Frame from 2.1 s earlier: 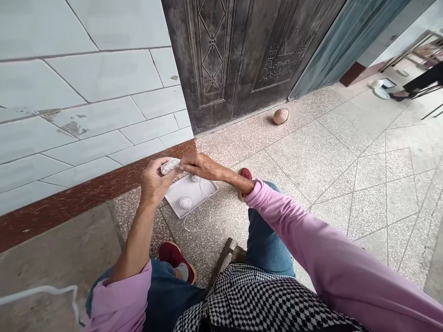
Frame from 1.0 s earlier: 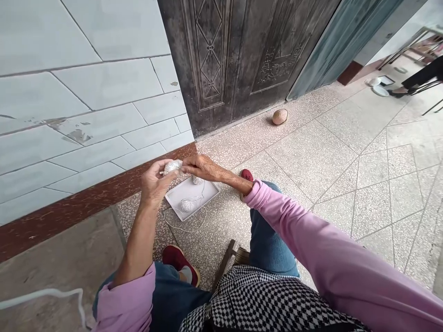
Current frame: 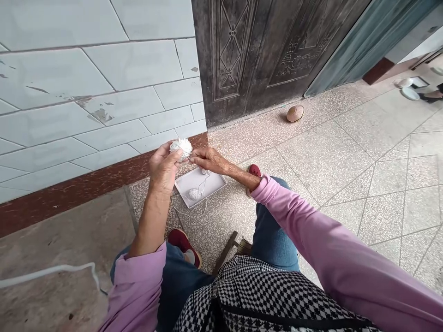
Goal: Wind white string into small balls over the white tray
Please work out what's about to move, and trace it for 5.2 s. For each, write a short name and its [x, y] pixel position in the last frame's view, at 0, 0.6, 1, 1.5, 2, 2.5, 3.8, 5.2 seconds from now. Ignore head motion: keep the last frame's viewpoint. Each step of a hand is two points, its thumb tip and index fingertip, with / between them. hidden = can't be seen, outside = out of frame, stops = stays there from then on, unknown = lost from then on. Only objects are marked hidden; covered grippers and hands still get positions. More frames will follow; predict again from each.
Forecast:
large white string ball: [181, 149] [202, 162] [190, 154] [184, 150] [200, 160] [178, 150] [198, 159] [191, 155]
left hand: [185, 151]/[177, 143] [202, 161]/[201, 154] [189, 154]/[186, 145] [190, 150]/[178, 144] [201, 161]/[198, 149] [177, 150]/[171, 142] [198, 157]/[196, 150] [194, 149]/[193, 148]
right hand: [187, 159]/[197, 164] [186, 145]/[207, 149] [182, 140]/[198, 147] [192, 161]/[200, 165] [185, 141]/[203, 148] [187, 153]/[195, 156] [182, 141]/[201, 148] [182, 162]/[190, 160]

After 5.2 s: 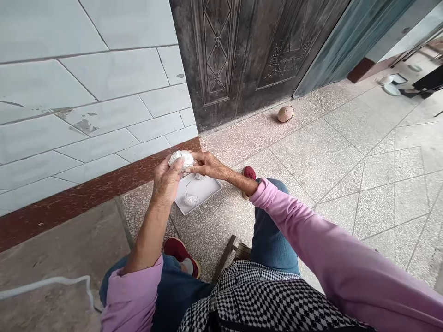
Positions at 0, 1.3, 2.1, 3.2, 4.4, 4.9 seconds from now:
large white string ball: [181, 161] [176, 163] [165, 157] [169, 158] [171, 158] [181, 163]
left hand: [184, 155]/[184, 154] [187, 159]/[178, 157] [171, 158]/[161, 150] [172, 159]/[165, 149] [170, 159]/[166, 151] [192, 165]/[182, 155]
right hand: [173, 169]/[182, 167] [175, 165]/[187, 172] [178, 170]/[189, 173] [176, 160]/[186, 165] [177, 158]/[189, 163] [177, 162]/[198, 163]

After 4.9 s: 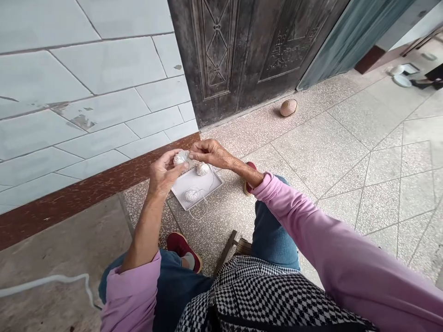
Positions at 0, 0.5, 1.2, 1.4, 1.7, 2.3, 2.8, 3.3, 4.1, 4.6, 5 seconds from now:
large white string ball: [181, 160] [188, 161] [175, 155] [186, 164] [192, 172] [60, 155] outside [154, 152] [162, 156] [175, 154] [163, 155]
left hand: [192, 161]/[182, 152] [192, 164]/[187, 149] [183, 157]/[168, 148] [194, 168]/[187, 157] [192, 178]/[192, 155] [45, 158]/[64, 162] [7, 196]/outside [155, 153]/[143, 150] [176, 160]/[160, 151] [177, 159]/[164, 149] [175, 158]/[153, 150]
right hand: [177, 159]/[198, 159] [175, 148]/[193, 152] [183, 164]/[195, 164] [183, 159]/[199, 159] [178, 158]/[197, 156] [203, 140]/[216, 144] [244, 144]/[246, 148] [177, 152]/[167, 150] [171, 156]/[176, 162] [176, 150]/[187, 157] [171, 165]/[178, 171]

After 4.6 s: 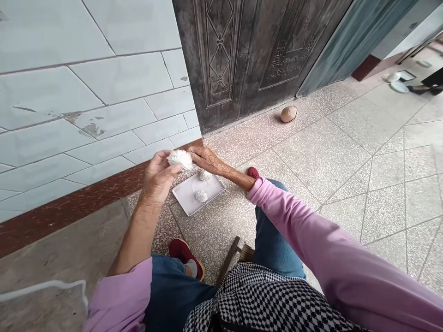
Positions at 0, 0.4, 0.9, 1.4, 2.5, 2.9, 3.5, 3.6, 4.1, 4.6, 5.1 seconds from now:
large white string ball: [180, 160] [168, 162] [183, 166] [171, 161] [175, 164] [182, 167] [169, 159] [171, 161] [190, 172] [186, 178] [188, 178]
left hand: [183, 165]/[170, 155] [180, 164]/[159, 156] [183, 171]/[175, 157] [180, 165]/[169, 155] [185, 171]/[172, 159] [185, 174]/[178, 156] [178, 164]/[160, 153] [181, 167]/[166, 156] [188, 174]/[185, 165] [185, 169]/[186, 171] [196, 178]/[194, 173]
right hand: [181, 156]/[191, 162] [175, 171]/[182, 176] [181, 153]/[192, 161] [179, 169]/[186, 177] [179, 163]/[189, 169] [174, 152]/[191, 159] [177, 171]/[185, 177] [178, 169]/[186, 174] [181, 157]/[197, 162] [178, 151]/[202, 158] [181, 149]/[200, 157]

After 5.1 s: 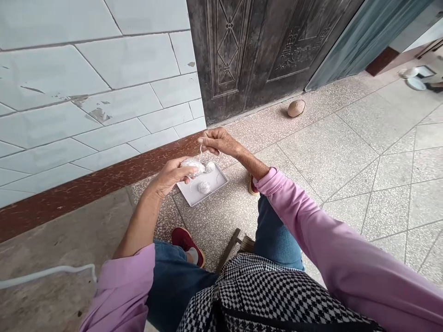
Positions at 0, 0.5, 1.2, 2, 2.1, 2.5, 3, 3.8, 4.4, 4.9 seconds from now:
large white string ball: [192, 167] [160, 144] [169, 150] [60, 176] [87, 164] [157, 144] [181, 153] [179, 149] stops
left hand: [200, 167]/[198, 163] [172, 146]/[157, 135] [180, 151]/[167, 142] [81, 171]/[42, 174] [105, 159]/[74, 161] [167, 141]/[151, 136] [187, 148]/[181, 148] [185, 155]/[172, 142] [183, 150]/[168, 140] [183, 152]/[169, 141]
right hand: [186, 137]/[205, 147] [201, 157]/[197, 156] [172, 165]/[184, 172] [242, 146]/[235, 148] [226, 146]/[220, 147] [168, 154]/[171, 161] [179, 142]/[188, 151] [186, 164]/[192, 169] unknown

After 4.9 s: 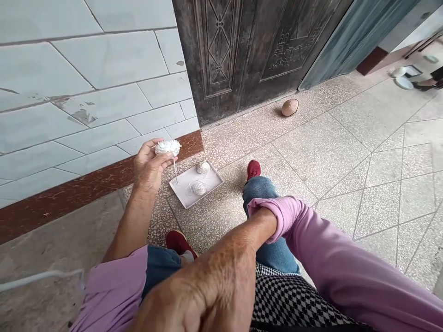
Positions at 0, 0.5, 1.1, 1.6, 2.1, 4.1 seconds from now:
large white string ball: [167, 148] [158, 148] [157, 148] [178, 154] [159, 152] hidden
left hand: [174, 154]/[159, 143] [165, 153]/[149, 142] [164, 152]/[149, 142] [179, 162]/[173, 147] [171, 156]/[154, 147] unknown

